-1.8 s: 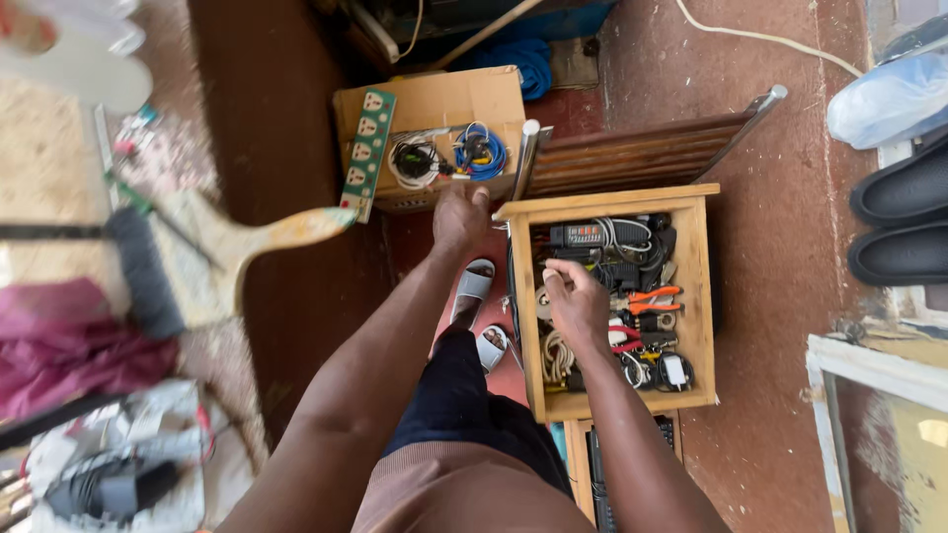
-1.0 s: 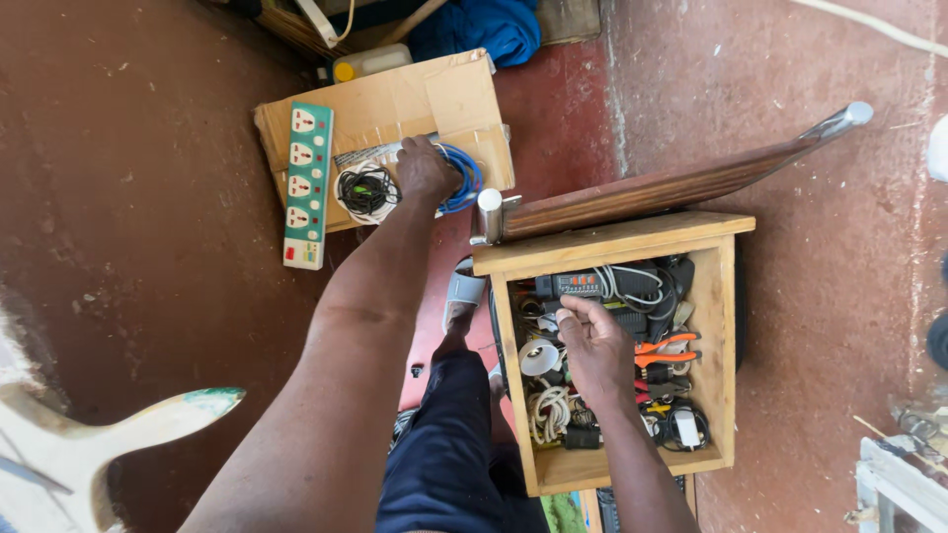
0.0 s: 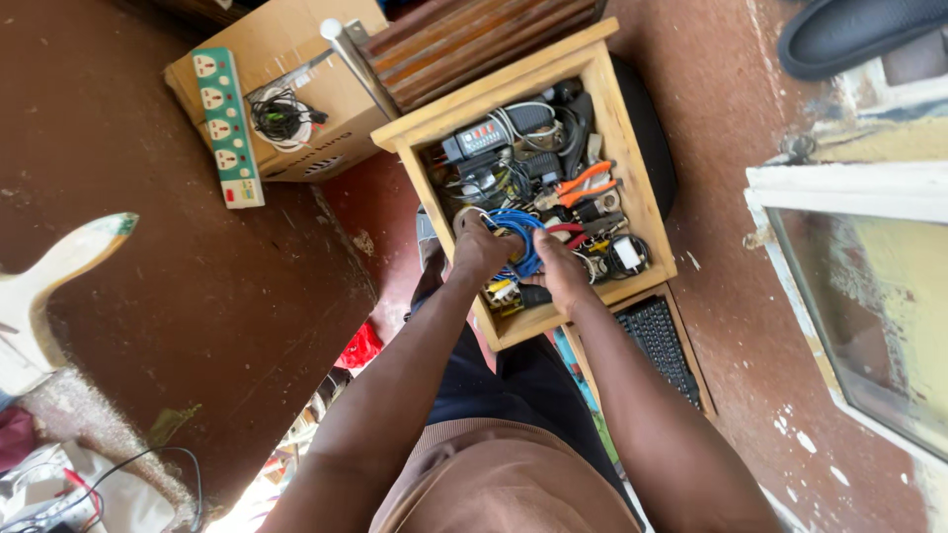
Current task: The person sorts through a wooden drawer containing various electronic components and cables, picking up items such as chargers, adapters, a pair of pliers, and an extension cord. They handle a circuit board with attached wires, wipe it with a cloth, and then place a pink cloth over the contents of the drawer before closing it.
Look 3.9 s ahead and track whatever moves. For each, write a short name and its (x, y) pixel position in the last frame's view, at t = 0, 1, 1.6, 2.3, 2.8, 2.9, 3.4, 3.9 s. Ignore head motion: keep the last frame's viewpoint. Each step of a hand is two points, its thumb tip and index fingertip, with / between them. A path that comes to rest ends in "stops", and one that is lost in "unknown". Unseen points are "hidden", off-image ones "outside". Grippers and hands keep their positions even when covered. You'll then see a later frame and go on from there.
coiled blue cable bundle: (514, 241) (496, 227) stops
black and white cable bundle: (281, 118) (281, 118) (292, 78) (485, 157) (616, 127) (607, 130) (577, 167) (577, 167)
green and white power strip: (227, 127) (227, 127) (227, 127) (227, 127) (227, 127) (227, 127) (227, 127) (221, 76)
left hand: (519, 237)/(480, 213) (332, 161)/(334, 172) (303, 79)/(265, 115) (486, 164)/(443, 146) (600, 161)/(602, 120) (595, 174)/(601, 142) (431, 168)/(429, 157) (236, 158)/(243, 161)
right hand: (541, 232)/(526, 234) (424, 176)/(430, 158) (407, 171)/(413, 158) (538, 176)/(551, 144) (626, 160)/(665, 131) (607, 179)/(622, 142) (503, 160)/(505, 138) (342, 244)/(342, 223)

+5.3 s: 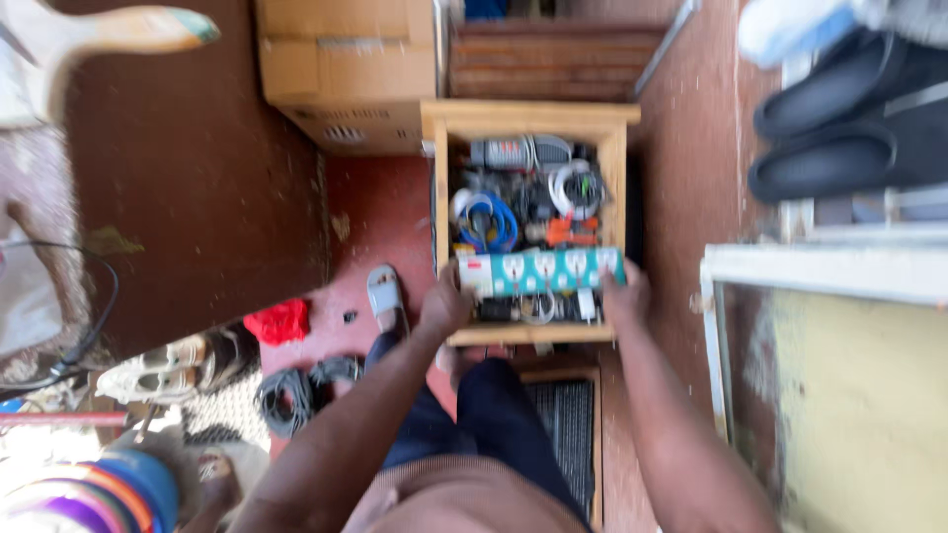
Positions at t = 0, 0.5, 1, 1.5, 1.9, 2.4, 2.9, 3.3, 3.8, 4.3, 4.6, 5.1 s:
green and white power strip: (539, 271) (543, 288) (538, 285) (530, 250) stops
left hand: (469, 289)/(457, 262) (494, 297)/(496, 280) (496, 271)/(496, 250) (469, 51)/(470, 42) outside outside outside outside outside outside outside outside
right hand: (601, 267)/(616, 258) (568, 297)/(581, 267) (566, 262)/(589, 235) (554, 127)/(581, 109) outside outside outside outside outside outside outside outside

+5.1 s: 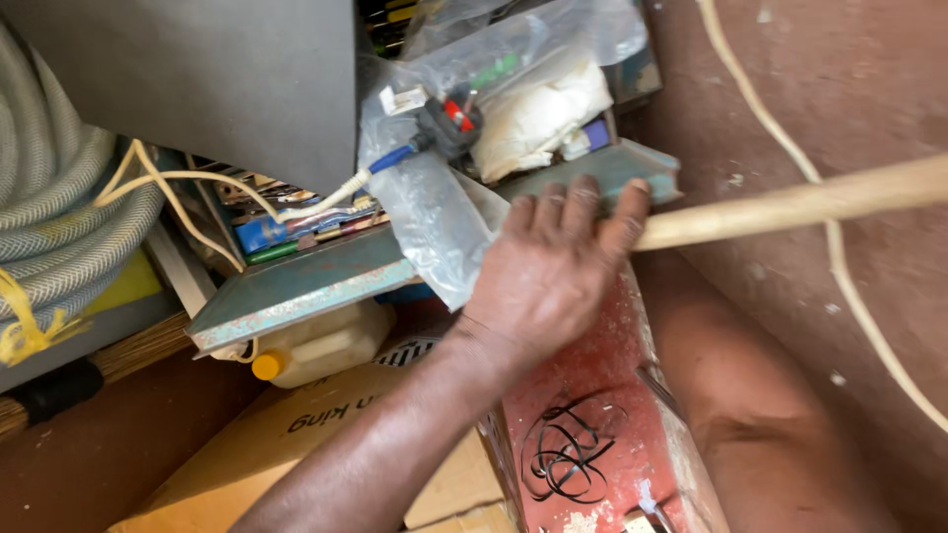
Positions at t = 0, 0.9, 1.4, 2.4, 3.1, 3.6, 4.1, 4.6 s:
left hand: (597, 246)/(629, 177) (553, 232)/(531, 190) (596, 207)/(586, 142) (675, 370)/(740, 345) outside outside outside outside
right hand: (582, 196)/(595, 166) (586, 219)/(595, 195) (519, 224)/(521, 204) outside outside outside outside outside

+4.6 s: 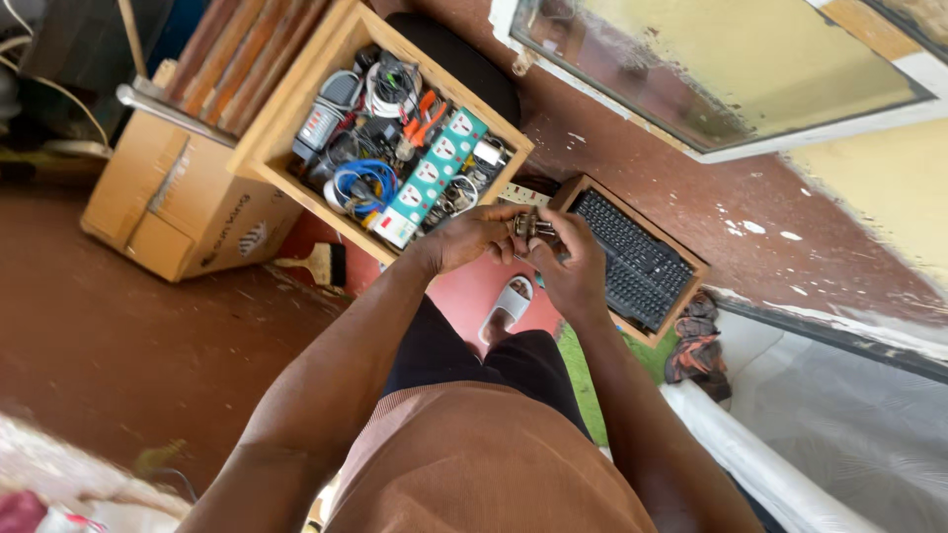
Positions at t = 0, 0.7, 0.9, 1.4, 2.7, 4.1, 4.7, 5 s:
round metal fitting: (532, 227) (650, 275) (694, 298) (701, 325) (633, 303) (588, 270) (584, 267) hidden
stacked black keyboards: (630, 259) (630, 259) (630, 259) (630, 259) (593, 240) (590, 202) (594, 197) (599, 185)
left hand: (508, 230)/(533, 211) (566, 278)/(568, 259) (587, 305)/(587, 302) (620, 338)/(621, 332) (586, 290)/(582, 293) (576, 238)/(577, 248) (580, 239)/(577, 247) (582, 252)/(577, 260)
right hand: (536, 238)/(543, 206) (649, 288)/(648, 268) (695, 308)/(698, 291) (699, 333)/(700, 321) (635, 304)/(628, 299) (593, 273)/(595, 264) (593, 269)/(589, 256) (615, 257)/(608, 249)

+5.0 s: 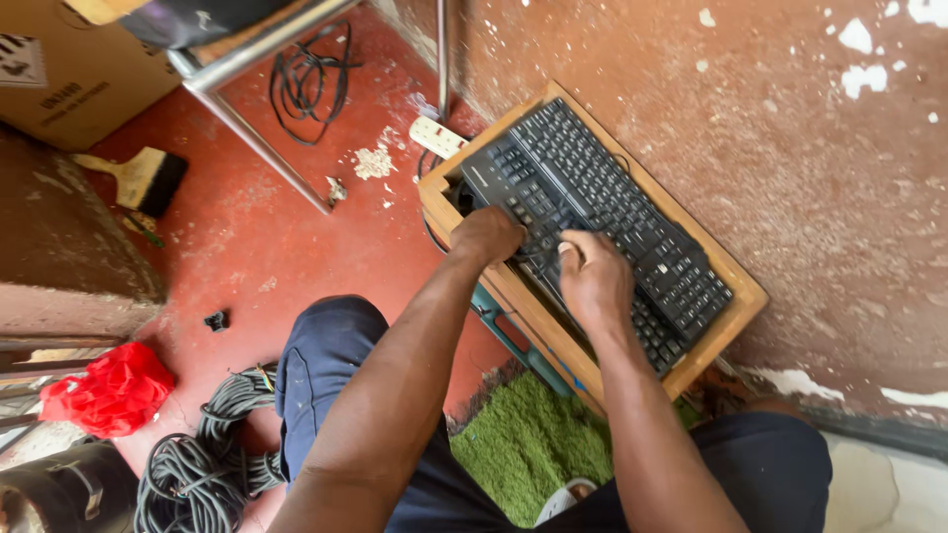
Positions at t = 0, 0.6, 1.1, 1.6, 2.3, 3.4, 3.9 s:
green-handled knife: (142, 231) (142, 231) hidden hidden hidden outside hidden
stacked black keyboards: (600, 230) (615, 214) (592, 243) stops
left hand: (518, 234)/(503, 247) (489, 159)/(477, 142) (388, 118)/(388, 70) unknown
right hand: (563, 252)/(561, 238) (532, 223)/(535, 197) (459, 194)/(464, 149) unknown

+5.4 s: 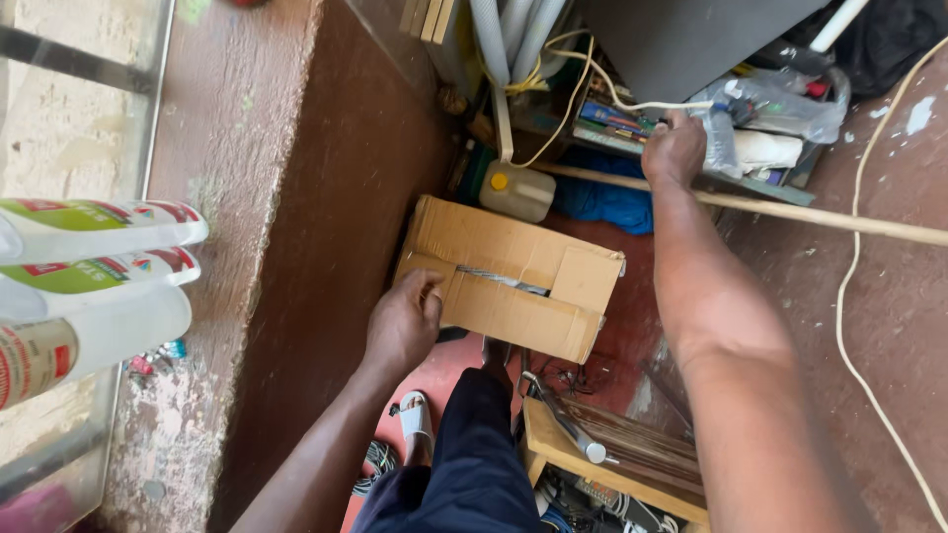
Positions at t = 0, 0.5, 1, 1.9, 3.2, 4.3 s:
left hand: (436, 291)/(435, 277) (478, 367)/(477, 344) outside/(551, 511) outside outside outside
right hand: (654, 131)/(659, 124) (600, 293)/(607, 279) (658, 455)/(674, 429) outside outside outside

